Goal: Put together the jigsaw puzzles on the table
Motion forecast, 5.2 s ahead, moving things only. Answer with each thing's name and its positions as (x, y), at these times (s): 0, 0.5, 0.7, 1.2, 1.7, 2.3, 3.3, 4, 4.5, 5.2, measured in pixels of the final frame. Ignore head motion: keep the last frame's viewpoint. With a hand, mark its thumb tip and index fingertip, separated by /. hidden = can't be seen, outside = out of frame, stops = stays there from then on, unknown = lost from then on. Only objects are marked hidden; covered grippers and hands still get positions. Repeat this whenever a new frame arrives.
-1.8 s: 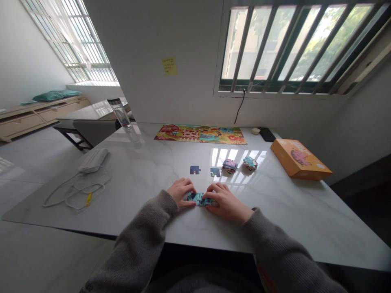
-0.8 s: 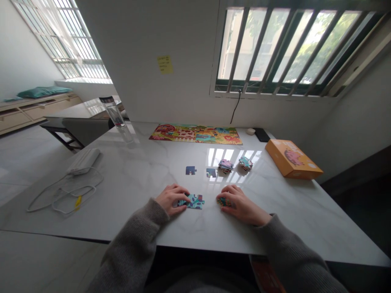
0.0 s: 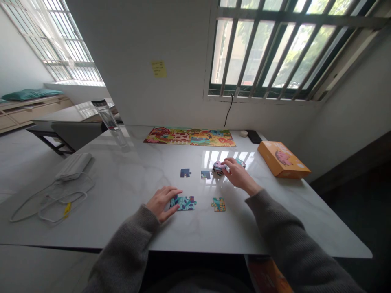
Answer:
pink puzzle piece: (220, 166) (220, 166) (221, 165) (216, 181) (218, 182) (212, 181) (222, 186) hidden hidden hidden
dark blue patterned puzzle piece: hidden hidden hidden hidden (213, 183) (206, 181) (196, 177) (201, 187) (191, 176) (193, 184)
left hand: (177, 205)/(182, 193) (177, 203)/(181, 193) (177, 202)/(181, 193) (176, 201)/(181, 193) (178, 200)/(183, 193) (203, 181)/(201, 180) (196, 176)/(190, 177) (200, 182)/(198, 184) (190, 182)/(193, 171) (191, 189)/(192, 180)
right hand: (223, 169)/(220, 166) (222, 170)/(220, 167) (221, 170)/(220, 164) (218, 175)/(215, 174) (215, 188)/(216, 178) (209, 179)/(211, 177) (223, 181)/(219, 182) (202, 185)/(205, 189) (213, 174)/(211, 171) (210, 186)/(203, 183)

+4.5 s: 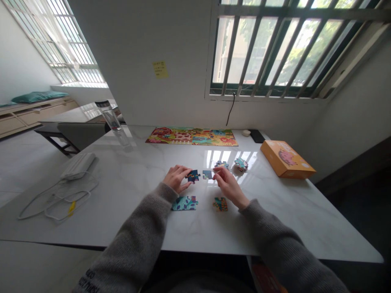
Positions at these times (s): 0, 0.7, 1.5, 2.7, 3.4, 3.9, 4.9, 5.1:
teal leaf-pattern puzzle section: (185, 203) (185, 203) (185, 203) (185, 203) (186, 203) (186, 222) stops
teal and orange puzzle piece: (221, 204) (221, 204) (221, 204) (221, 204) (220, 204) (222, 224) stops
dark blue patterned puzzle piece: (193, 176) (195, 184) (196, 184) (198, 182) stops
blue edge puzzle piece: (207, 174) (207, 176) (205, 183) (208, 182) stops
left hand: (191, 182)/(194, 171) (192, 189)/(194, 179) (192, 189)/(196, 184) (184, 177)/(187, 173) (188, 208)/(190, 193) (183, 228)/(191, 214) (203, 186)/(207, 179) (201, 185)/(204, 180)
right hand: (215, 174)/(213, 171) (212, 186)/(205, 183) (206, 191)/(199, 187) (220, 181)/(215, 176) (217, 211)/(214, 198) (220, 229)/(216, 216) (221, 188)/(218, 186) (221, 180)/(219, 182)

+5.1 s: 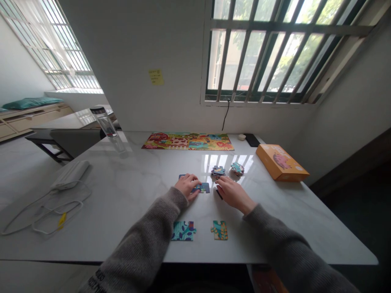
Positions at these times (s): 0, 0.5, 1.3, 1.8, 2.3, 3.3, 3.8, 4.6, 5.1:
stack of puzzle pieces: (218, 172) (218, 172) (205, 163) stops
blue puzzle piece with yellow streaks: hidden hidden hidden (204, 161) (204, 161) (201, 180) (201, 180) (198, 180) (187, 186)
left hand: (198, 191)/(201, 186) (193, 192)/(195, 190) (199, 196)/(204, 190) (196, 193)/(199, 188) (186, 183)/(190, 177) (179, 180)/(182, 179) (198, 183)/(192, 181) (197, 185)/(198, 177) (187, 189)/(191, 186)
right hand: (218, 186)/(215, 188) (220, 186)/(220, 189) (209, 174)/(206, 176) (206, 163)/(204, 160) (206, 164)/(205, 157) (203, 188)/(201, 178) (201, 189)/(201, 177) (199, 183)/(200, 186) (203, 191)/(199, 189)

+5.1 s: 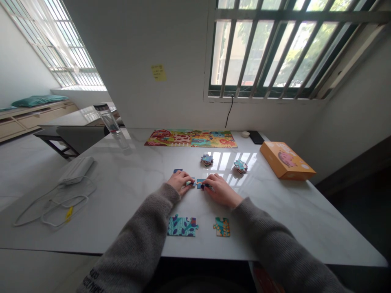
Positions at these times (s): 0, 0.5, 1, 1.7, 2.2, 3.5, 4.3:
dark blue and teal puzzle piece: (207, 159) (207, 159) (207, 159) (206, 158) (207, 158) (201, 185) (202, 181)
left hand: (190, 186)/(193, 183) (190, 188)/(194, 185) (191, 187)/(195, 185) (192, 188)/(195, 182) (192, 188)/(196, 182) (198, 180)/(201, 177) (201, 187)/(204, 174)
right hand: (205, 188)/(202, 186) (205, 188)/(201, 186) (205, 188)/(201, 186) (210, 163)/(206, 157) (209, 162)/(207, 154) (205, 184)/(207, 186) (205, 180)/(209, 186)

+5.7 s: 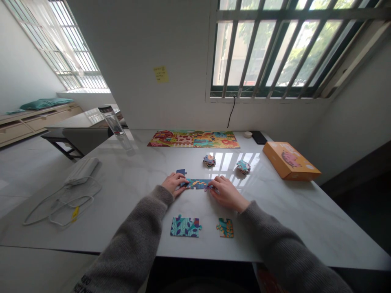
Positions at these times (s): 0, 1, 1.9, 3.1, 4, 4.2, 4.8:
blue and orange puzzle piece: (210, 159) (210, 159) (211, 160) (201, 189) (203, 184) (201, 185) (176, 181)
left hand: (185, 187)/(188, 183) (186, 187)/(188, 182) (183, 185)/(186, 179) (200, 188)/(200, 186) (200, 192)/(199, 177) (200, 193)/(201, 179) (176, 185)/(181, 175)
right hand: (211, 190)/(208, 188) (211, 190)/(208, 188) (210, 163)/(209, 160) (206, 185)/(204, 180) (208, 186)/(208, 193) (206, 187)/(208, 196) (209, 188)/(206, 188)

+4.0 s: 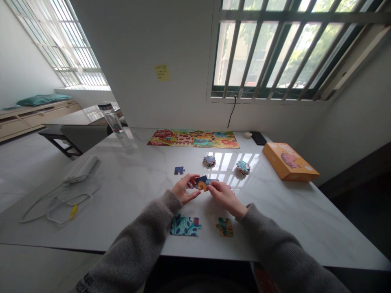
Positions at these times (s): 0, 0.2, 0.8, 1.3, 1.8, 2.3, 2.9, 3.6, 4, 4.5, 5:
dark blue patterned puzzle piece: (204, 183) (204, 183) (204, 183) (204, 183) (204, 183) (204, 183) (204, 183) (204, 183) (204, 183) (204, 183) (212, 178)
blue edge puzzle piece: (214, 181) (214, 181) (214, 181) (214, 181) (214, 181) (214, 181) (214, 181) (214, 181) (214, 181) (214, 181) (222, 177)
blue puzzle piece with yellow streaks: (194, 183) (194, 183) (194, 183) (194, 183) (194, 183) (194, 183) (194, 183) (194, 183) (194, 183) (194, 183) (202, 178)
dark blue and teal puzzle piece: (184, 183) (184, 183) (184, 183) (184, 183) (184, 183) (184, 183) (184, 183) (184, 183) (184, 183) (184, 183) (192, 178)
blue and orange puzzle piece: (203, 183) (201, 185) (176, 181) (174, 184) (173, 183) (175, 183) (174, 183) (174, 183) (174, 183) (174, 183) (183, 178)
dark blue corner puzzle piece: (179, 170) (179, 170) (179, 170) (179, 170) (179, 170) (179, 170) (179, 170) (165, 176) (161, 181) (164, 181) (172, 176)
left hand: (200, 191)/(199, 176) (200, 192)/(201, 178) (175, 184)/(180, 174) (172, 186)/(176, 178) (171, 186)/(175, 178) (176, 185)/(180, 179) (177, 173)/(179, 167) (162, 180)/(168, 172) (158, 184)/(163, 177) (168, 195)/(172, 184) (183, 192)/(186, 181)
right hand: (208, 185)/(208, 192) (206, 187)/(208, 195) (209, 188)/(205, 187) (209, 191)/(205, 188) (210, 195)/(205, 189) (209, 195)/(205, 189) (210, 195)/(205, 189) (210, 195)/(205, 188) (210, 195)/(205, 189) (212, 199)/(205, 190) (218, 194)/(214, 185)

